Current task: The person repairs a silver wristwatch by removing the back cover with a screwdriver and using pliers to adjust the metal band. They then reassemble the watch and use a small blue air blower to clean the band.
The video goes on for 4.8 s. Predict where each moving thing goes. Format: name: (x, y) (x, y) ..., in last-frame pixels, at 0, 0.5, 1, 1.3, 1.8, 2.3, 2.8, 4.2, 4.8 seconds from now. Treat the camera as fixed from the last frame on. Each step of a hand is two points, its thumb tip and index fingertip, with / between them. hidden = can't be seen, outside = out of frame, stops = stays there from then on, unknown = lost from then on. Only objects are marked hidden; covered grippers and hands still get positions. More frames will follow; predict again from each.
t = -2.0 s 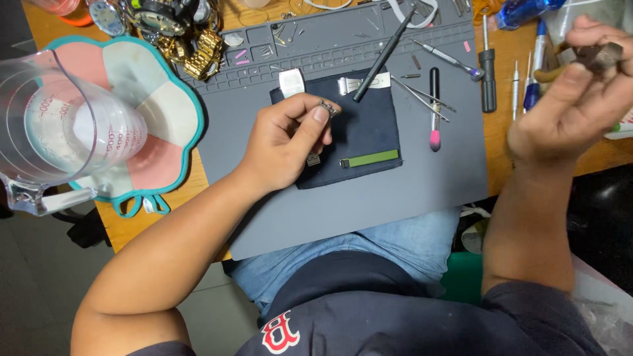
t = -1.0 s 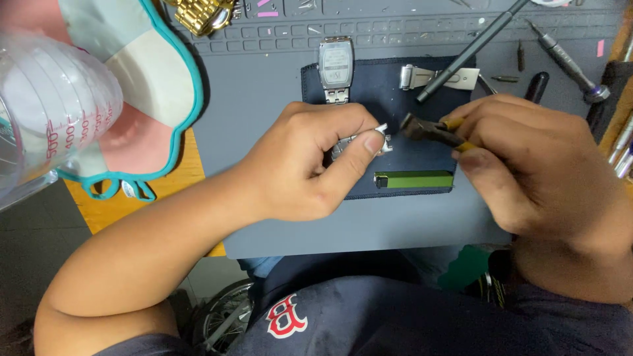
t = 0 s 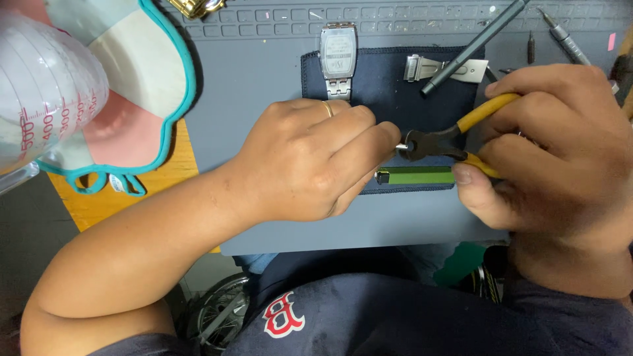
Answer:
yellow-handled end-cutting pliers: (455, 143) (460, 145) (459, 153) (458, 156) (458, 157) (460, 143) (463, 147) (459, 146) (454, 153)
silver metal watch band segment: (401, 147) (403, 150) (409, 158) (408, 161) (408, 158) (404, 147) (407, 151) stops
left hand: (370, 141)/(389, 130) (376, 136)/(392, 124) (382, 144)/(396, 133) (382, 147)/(395, 135) (375, 148)/(392, 136) (361, 132)/(391, 123) (371, 135)/(394, 124) (368, 139)/(393, 124) (358, 143)/(390, 134)
right hand: (463, 167)/(496, 162) (449, 165)/(495, 163) (449, 171)/(503, 186) (447, 170)/(504, 191) (447, 161)/(513, 194) (441, 145)/(503, 170) (450, 155)/(505, 176) (447, 149)/(505, 182) (442, 154)/(507, 196)

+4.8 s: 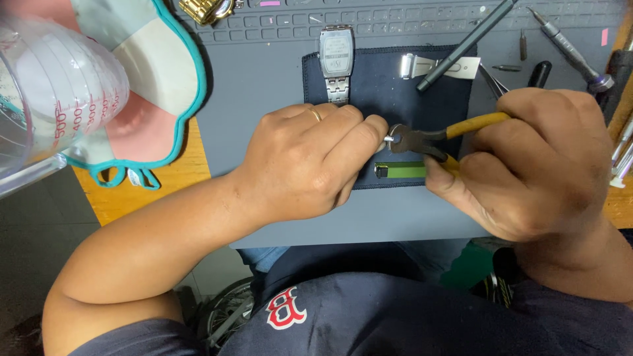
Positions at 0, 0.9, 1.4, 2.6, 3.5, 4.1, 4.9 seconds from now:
yellow-handled end-cutting pliers: (440, 142) (448, 143) (448, 148) (476, 126) (460, 126) (468, 114) (460, 113)
silver metal watch band segment: (388, 139) (387, 143) (389, 147) (378, 131) (345, 151) (399, 140) (363, 140)
left hand: (345, 131)/(375, 123) (345, 131)/(382, 117) (347, 136)/(384, 120) (366, 133)/(378, 107) (357, 132)/(347, 166) (393, 147)/(400, 126) (332, 74)/(325, 50)
right hand: (429, 144)/(491, 182) (436, 153)/(490, 173) (434, 158)/(491, 178) (460, 132)/(517, 150) (443, 139)/(503, 159) (453, 133)/(505, 149) (444, 130)/(509, 151)

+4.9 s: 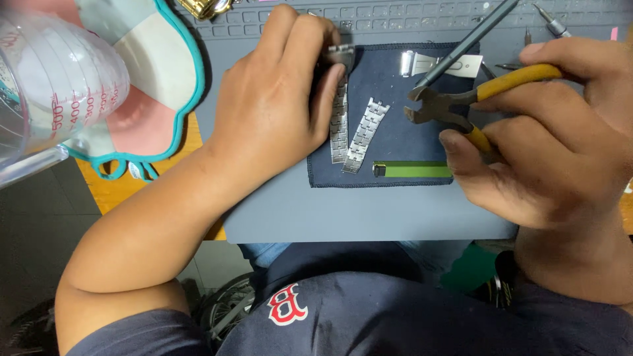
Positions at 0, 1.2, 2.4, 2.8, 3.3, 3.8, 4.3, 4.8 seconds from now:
yellow-handled end-cutting pliers: (465, 110) (417, 156) (403, 166) (408, 167) (404, 166) (406, 165) (462, 110) (453, 114)
silver wristwatch with half band: (339, 59) (352, 103) (357, 122) (361, 124) (360, 118) (361, 116) (334, 68) (339, 83)
left hand: (334, 68)/(327, 43) (363, 99)/(335, 92) (373, 122)/(332, 119) (377, 123)/(338, 121) (376, 117)/(340, 116) (375, 116)/(338, 116) (341, 69)/(368, 48) (351, 84)/(370, 71)
right hand: (448, 127)/(514, 150) (435, 170)/(400, 168) (427, 173)/(388, 180) (429, 180)/(387, 179) (439, 195)/(381, 172) (428, 181)/(420, 200) (480, 132)/(431, 142) (457, 143)/(434, 158)

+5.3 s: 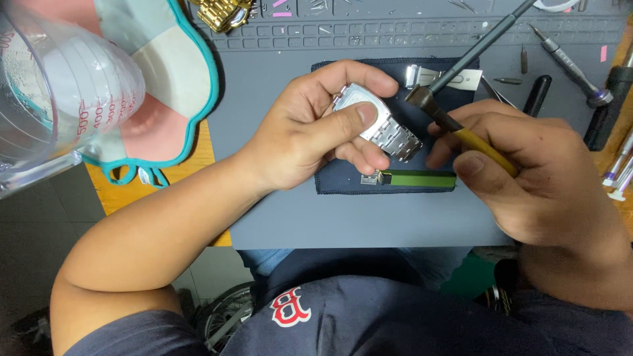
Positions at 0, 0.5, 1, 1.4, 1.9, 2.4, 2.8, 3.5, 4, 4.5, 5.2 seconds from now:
yellow-handled end-cutting pliers: (453, 127) (488, 109) (479, 128) (457, 138) hidden hidden hidden hidden hidden hidden hidden
silver metal watch band segment: (370, 178) (370, 178) (370, 178) (370, 178) (350, 157) (381, 114) (408, 109) (406, 96) (391, 111) stops
silver wristwatch with half band: (361, 111) (341, 73) (347, 121) (352, 144) (343, 120) (348, 122) (364, 118) (373, 108) (368, 119) (367, 122) (356, 123)
left hand: (372, 112)/(389, 91) (357, 93)/(378, 56) (354, 126)/(367, 112) (348, 153)/(350, 148) (339, 127)/(331, 135) (354, 125)/(341, 127) (373, 121)/(369, 106) (367, 114)/(369, 97) (365, 125)/(367, 105) (365, 127)/(367, 110) (359, 127)/(363, 96)
right hand: (458, 152)/(438, 163) (489, 121)/(492, 148) (483, 141)/(499, 149) (452, 139)/(478, 144) (351, 147)/(384, 111) (379, 130)/(400, 124) (410, 126)/(428, 88) (406, 109)/(415, 116) (403, 114)/(408, 129) (398, 117)/(407, 129) (398, 128)/(407, 131)

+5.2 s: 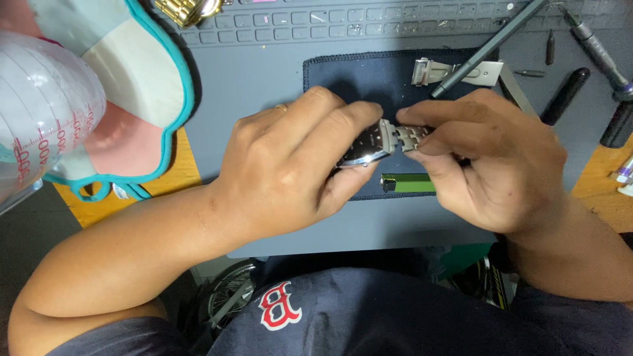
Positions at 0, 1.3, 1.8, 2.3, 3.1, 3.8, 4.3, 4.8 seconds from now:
silver metal watch band segment: (413, 137) (419, 183) (451, 169) (406, 171) (395, 163) (392, 164) (394, 158) (427, 132)
silver wristwatch with half band: (366, 146) (355, 207) (370, 191) (379, 171) (379, 168) (376, 169) (381, 162) (378, 154)
left hand: (372, 154)/(373, 110) (382, 170)/(411, 169) (392, 209)/(386, 175) (385, 172)/(365, 166) (382, 165)/(383, 150) (390, 172)/(382, 147) (393, 157)/(384, 149) (387, 147)/(367, 150)
right hand: (413, 141)/(424, 146) (420, 169)/(433, 180) (421, 166)/(429, 162) (411, 160)/(417, 162) (400, 150)/(406, 158) (403, 150)/(402, 157) (406, 154)/(403, 155) (483, 127)/(490, 110)

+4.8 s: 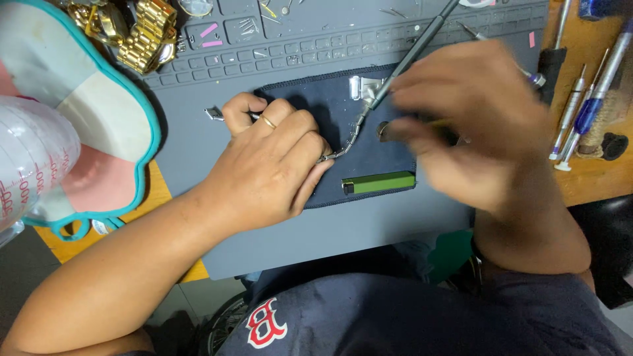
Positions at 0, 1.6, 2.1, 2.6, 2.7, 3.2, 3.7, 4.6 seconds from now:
silver metal watch band segment: (354, 133) (350, 119) (347, 121) (349, 119) (349, 119) (346, 118) (342, 118) (340, 118)
silver wristwatch with half band: (322, 158) (262, 114) (260, 115) (262, 113) (262, 112) (261, 113) (262, 116) (263, 118)
metal tweezers: hidden (511, 42) (469, 29) (429, 16) (480, 61) (416, 97) (386, 100) (397, 93)
thin metal watch pin: hidden hidden hidden hidden hidden (357, 151) (341, 159) (343, 150)
left hand: (329, 151)/(312, 156) (328, 141)/(307, 155) (325, 144)/(306, 152) (325, 141)/(307, 151) (327, 140)/(306, 151) (323, 138)/(306, 150) (312, 140)/(309, 148) (313, 142)/(318, 148)
right hand: (391, 124)/(397, 110) (487, 46)/(501, 27) unknown

